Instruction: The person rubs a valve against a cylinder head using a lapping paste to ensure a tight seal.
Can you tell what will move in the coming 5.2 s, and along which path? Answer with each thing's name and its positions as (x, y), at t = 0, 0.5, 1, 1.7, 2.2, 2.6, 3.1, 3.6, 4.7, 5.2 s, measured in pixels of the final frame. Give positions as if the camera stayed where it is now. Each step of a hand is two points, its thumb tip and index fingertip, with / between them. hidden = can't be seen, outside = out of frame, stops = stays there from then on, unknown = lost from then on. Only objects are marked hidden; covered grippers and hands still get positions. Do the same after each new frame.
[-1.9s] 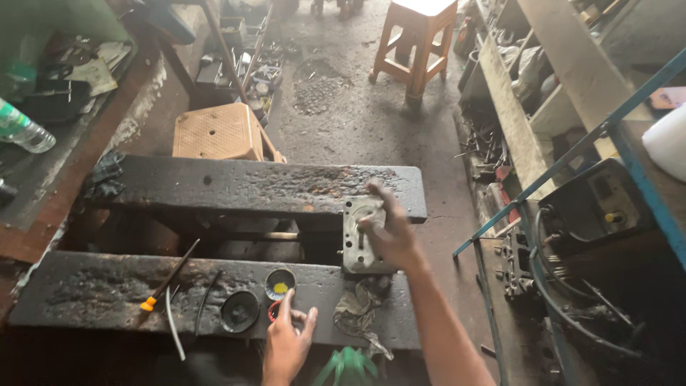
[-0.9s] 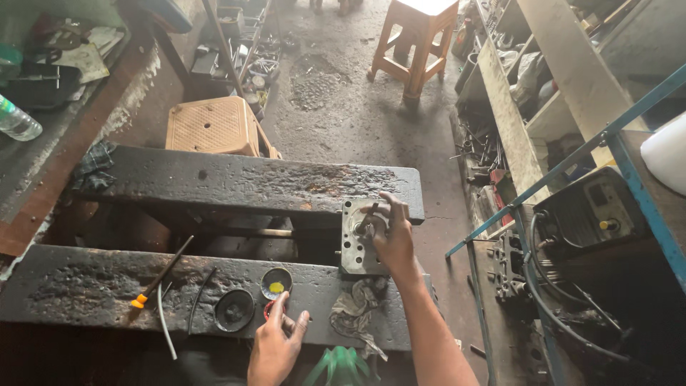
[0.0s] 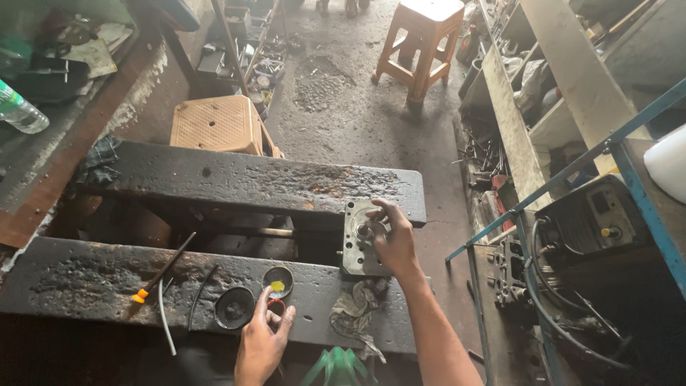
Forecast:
left hand: (292, 310)/(266, 288) (297, 310)/(267, 285) (336, 287)/(328, 246) (333, 251)/(347, 222) (337, 253)/(352, 222) (338, 249)/(347, 220) (341, 250)/(348, 219) (341, 248)/(348, 219) (339, 247)/(345, 217) (367, 323)/(348, 299)
right hand: (374, 223)/(374, 200) (375, 225)/(373, 201) (370, 221)/(372, 200) (364, 216)/(370, 201) (367, 214)/(370, 205) (367, 219)/(368, 200) (373, 222)/(369, 201) (367, 215)/(368, 203) (361, 218)/(367, 200) (371, 179)/(373, 206)

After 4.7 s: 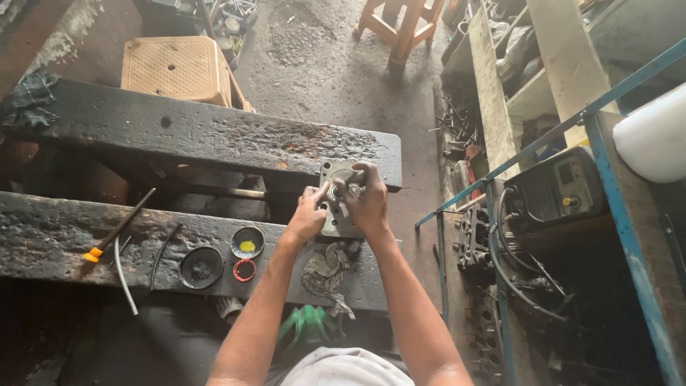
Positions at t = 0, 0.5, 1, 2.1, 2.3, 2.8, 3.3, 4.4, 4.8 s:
left hand: (321, 213)/(328, 182) (346, 288)/(328, 264) (337, 285)/(335, 277) (337, 287)/(331, 271) (336, 281)/(330, 274) (334, 280)/(327, 272) stops
right hand: (346, 183)/(352, 165) (359, 142)/(359, 171) (352, 153)/(352, 181) (365, 157)/(364, 186) (370, 156)/(367, 184) (372, 153)/(369, 182) (371, 158)/(368, 187) (369, 163)/(367, 191) (356, 169)/(351, 179)

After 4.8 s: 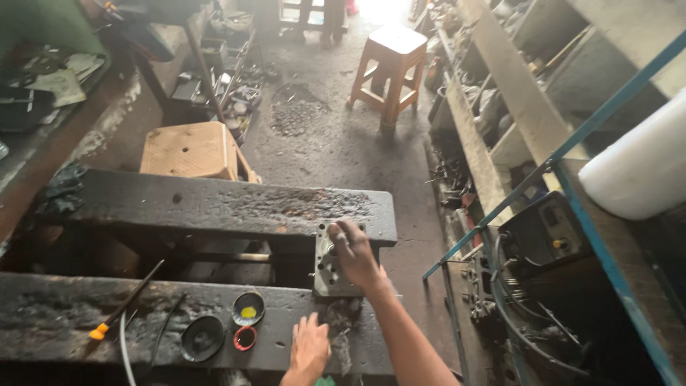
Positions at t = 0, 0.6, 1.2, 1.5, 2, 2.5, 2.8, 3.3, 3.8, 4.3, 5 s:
metal valve with lapping rod: (330, 257) (339, 244) (338, 245) (338, 245) (337, 241) (332, 234) (339, 232) (336, 241) (339, 242) (341, 244) (345, 241)
left hand: (327, 338)/(325, 326) (335, 240)/(342, 232) (334, 239)/(337, 232) (337, 236)/(325, 232) (326, 244)/(339, 214) (336, 240)/(326, 208) (312, 219)/(322, 193) (318, 211)/(307, 180) (296, 209)/(305, 189) (322, 207)/(325, 182) (326, 209)/(313, 190)
right hand: (337, 226)/(334, 234) (379, 223)/(366, 224) (389, 224)/(372, 228) (389, 225)/(371, 231) (363, 176)/(341, 177) (350, 198)/(345, 186) (351, 192)/(348, 179) (350, 222)/(354, 204) (329, 225)/(338, 203) (354, 201)/(360, 189) (350, 206)/(355, 188)

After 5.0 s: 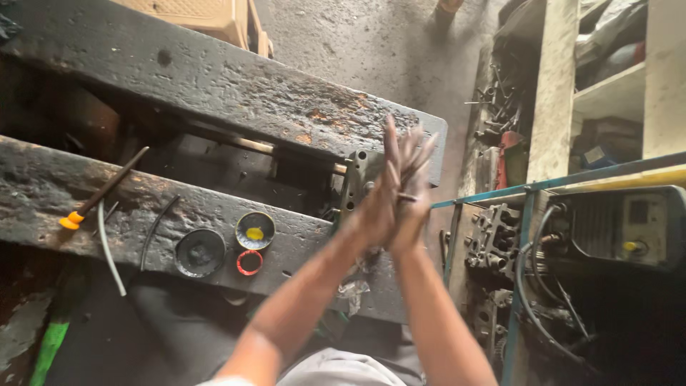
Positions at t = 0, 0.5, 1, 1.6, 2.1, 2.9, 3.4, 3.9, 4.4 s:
metal valve with lapping rod: (403, 196) (385, 193) (383, 195) (406, 184) (402, 182) (402, 193) (400, 194) (398, 202) (397, 194)
left hand: (407, 159)/(387, 117) (374, 261)/(366, 220) (278, 192)/(268, 165) (446, 241)/(415, 179) (446, 226)/(408, 163) (439, 261)/(415, 199) (442, 263)/(410, 197) (424, 282)/(403, 219) (153, 284)/(140, 267)
right hand: (427, 152)/(435, 125) (484, 144)/(444, 126) (415, 175)/(410, 203) (466, 115)/(475, 93) (458, 132)/(461, 103) (445, 122)/(467, 96) (443, 126)/(456, 100) (468, 126)/(470, 97) (412, 191)/(406, 184)

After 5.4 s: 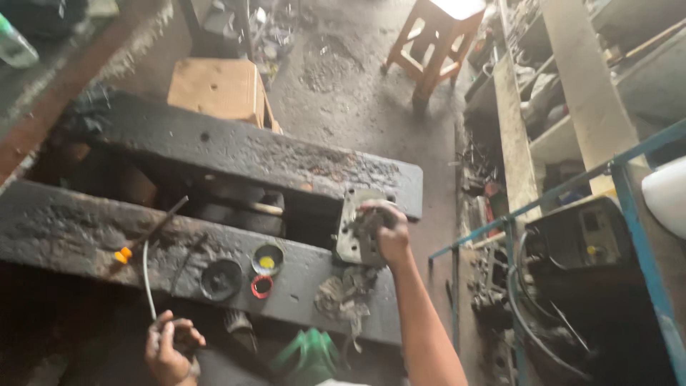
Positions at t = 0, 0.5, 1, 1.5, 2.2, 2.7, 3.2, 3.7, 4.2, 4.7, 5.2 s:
left hand: (170, 326)/(169, 313) (167, 322)/(166, 311) (172, 321)/(171, 310) (173, 318)/(173, 307) (174, 319)/(173, 308) (173, 325)/(171, 314) (176, 323)/(175, 312) (173, 324)/(166, 312) (215, 287)/(206, 273) (368, 160)/(380, 144) (372, 198)/(380, 181)
right hand: (371, 225)/(365, 214) (375, 218)/(374, 206) (365, 211)/(369, 204) (382, 208)/(379, 208) (375, 213)/(377, 196) (375, 206)/(368, 202) (374, 207)/(370, 206) (358, 208)/(370, 198) (387, 179)/(389, 207) (392, 185)/(390, 169) (402, 174)/(398, 158)

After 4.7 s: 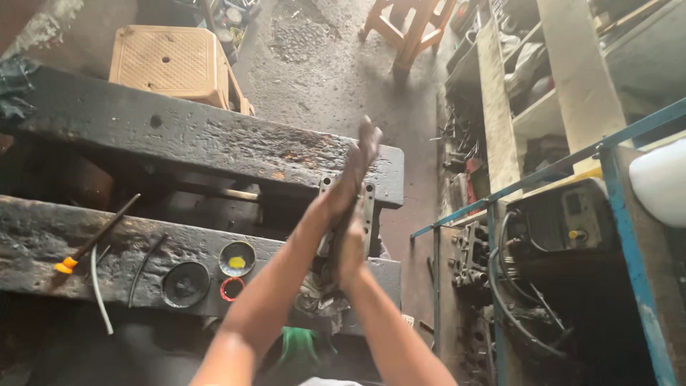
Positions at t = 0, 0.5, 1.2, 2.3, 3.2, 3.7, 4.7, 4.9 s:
left hand: (352, 141)/(365, 120) (357, 185)/(366, 163) (336, 142)/(352, 121) (370, 247)/(357, 197) (375, 206)/(341, 164) (366, 273)/(343, 234) (252, 286)/(245, 260) (254, 282)/(249, 259)
right hand: (380, 167)/(378, 148) (391, 154)/(386, 135) (375, 176)/(366, 153) (407, 149)/(409, 131) (387, 142)/(386, 122) (399, 132)/(368, 117) (382, 169)/(383, 191) (376, 174)/(379, 198)

